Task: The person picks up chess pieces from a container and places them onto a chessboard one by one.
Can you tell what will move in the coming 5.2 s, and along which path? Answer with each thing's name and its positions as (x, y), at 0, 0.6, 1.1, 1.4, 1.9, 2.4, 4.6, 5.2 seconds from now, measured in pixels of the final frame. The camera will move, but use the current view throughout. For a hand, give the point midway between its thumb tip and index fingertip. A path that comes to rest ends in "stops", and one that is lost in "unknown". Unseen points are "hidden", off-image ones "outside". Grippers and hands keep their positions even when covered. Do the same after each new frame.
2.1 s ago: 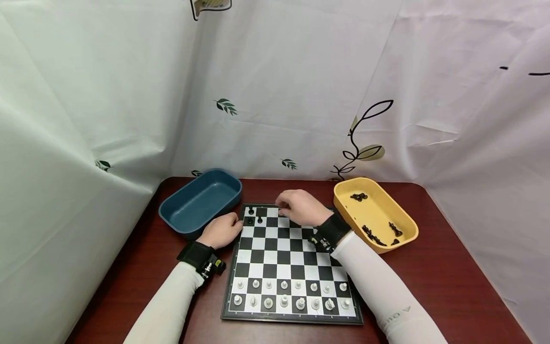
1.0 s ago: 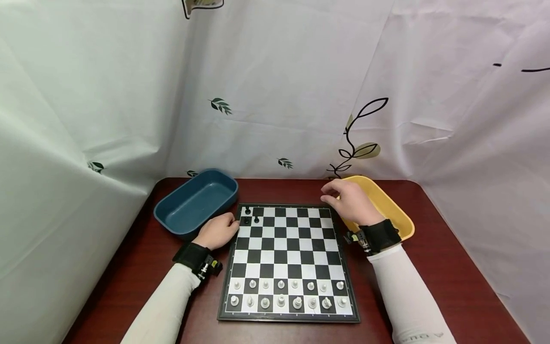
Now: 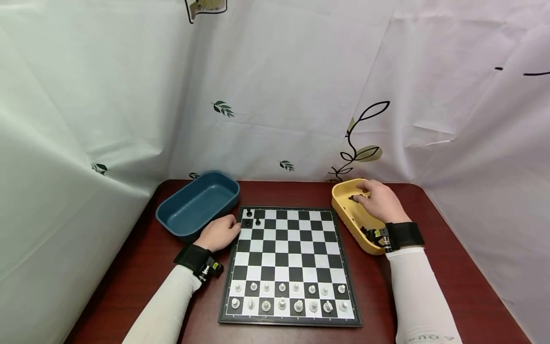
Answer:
right hand: (359, 193) (355, 197) (352, 205) (353, 210) (359, 219) (363, 224) (360, 202) (354, 199)

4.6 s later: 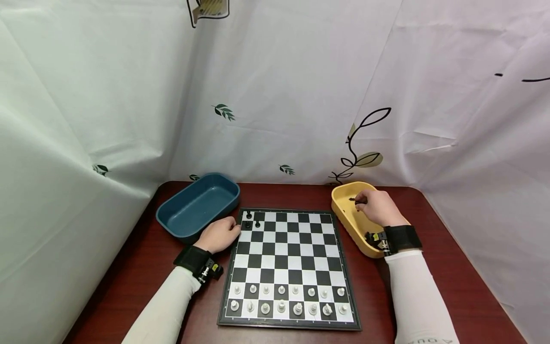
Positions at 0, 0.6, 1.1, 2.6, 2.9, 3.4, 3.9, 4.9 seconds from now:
black chess rook: (360, 202) (355, 199) (349, 196) (325, 217) stops
right hand: (359, 205) (353, 201) (347, 200) (328, 217) (327, 217) (333, 207) (366, 196) (365, 209)

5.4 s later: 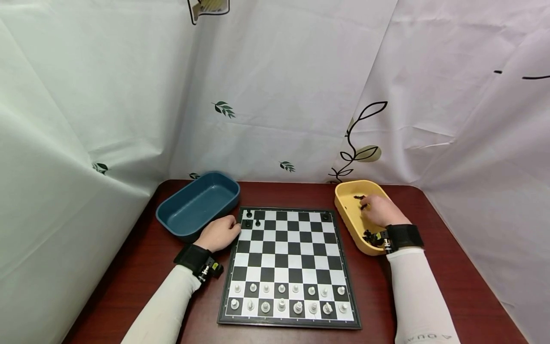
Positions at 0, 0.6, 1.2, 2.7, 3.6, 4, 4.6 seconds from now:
black chess pawn: (363, 207) (364, 215) hidden hidden (280, 218) (273, 223) (269, 223)
right hand: (365, 210) (368, 220) (367, 221) (322, 201) (279, 220) (272, 223) (268, 225)

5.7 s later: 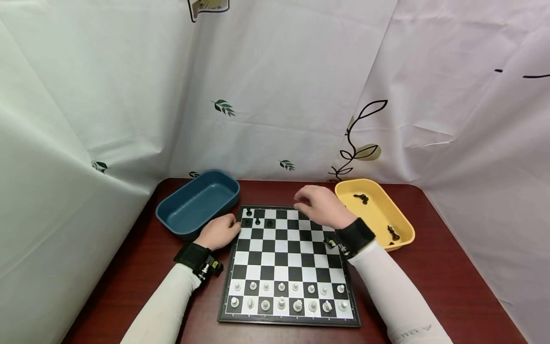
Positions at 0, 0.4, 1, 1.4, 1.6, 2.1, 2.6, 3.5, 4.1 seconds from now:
right hand: (296, 204) (331, 196) (358, 193) (356, 199) (353, 201) (348, 207) (352, 214) (358, 219) (356, 213)

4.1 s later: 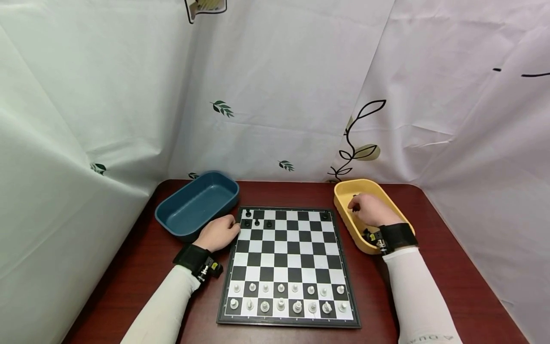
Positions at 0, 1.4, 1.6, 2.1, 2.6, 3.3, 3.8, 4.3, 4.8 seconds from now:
black chess knight: (356, 208) (334, 198) (323, 200) (299, 201) (273, 205) (259, 214) stops
right hand: (355, 213) (330, 201) (318, 202) (293, 204) (270, 210) (260, 214) (259, 214) (261, 206) (288, 194)

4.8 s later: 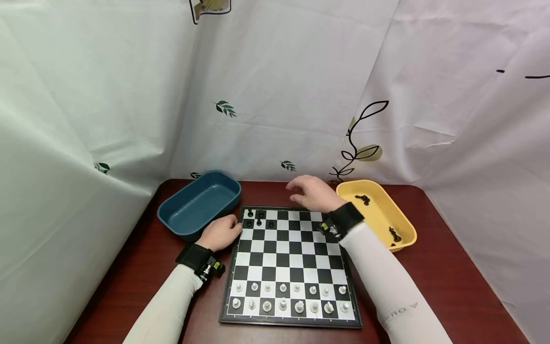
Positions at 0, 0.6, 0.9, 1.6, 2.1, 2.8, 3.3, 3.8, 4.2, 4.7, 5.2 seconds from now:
black chess knight: hidden hidden hidden (369, 235) (371, 237) (373, 227) (368, 209) (365, 200) (353, 197) (329, 204) (318, 214)
right hand: (290, 194) (352, 192) (365, 198) (368, 225) (370, 235) (372, 224) (369, 213) (367, 202) (354, 197) (330, 204) (320, 213)

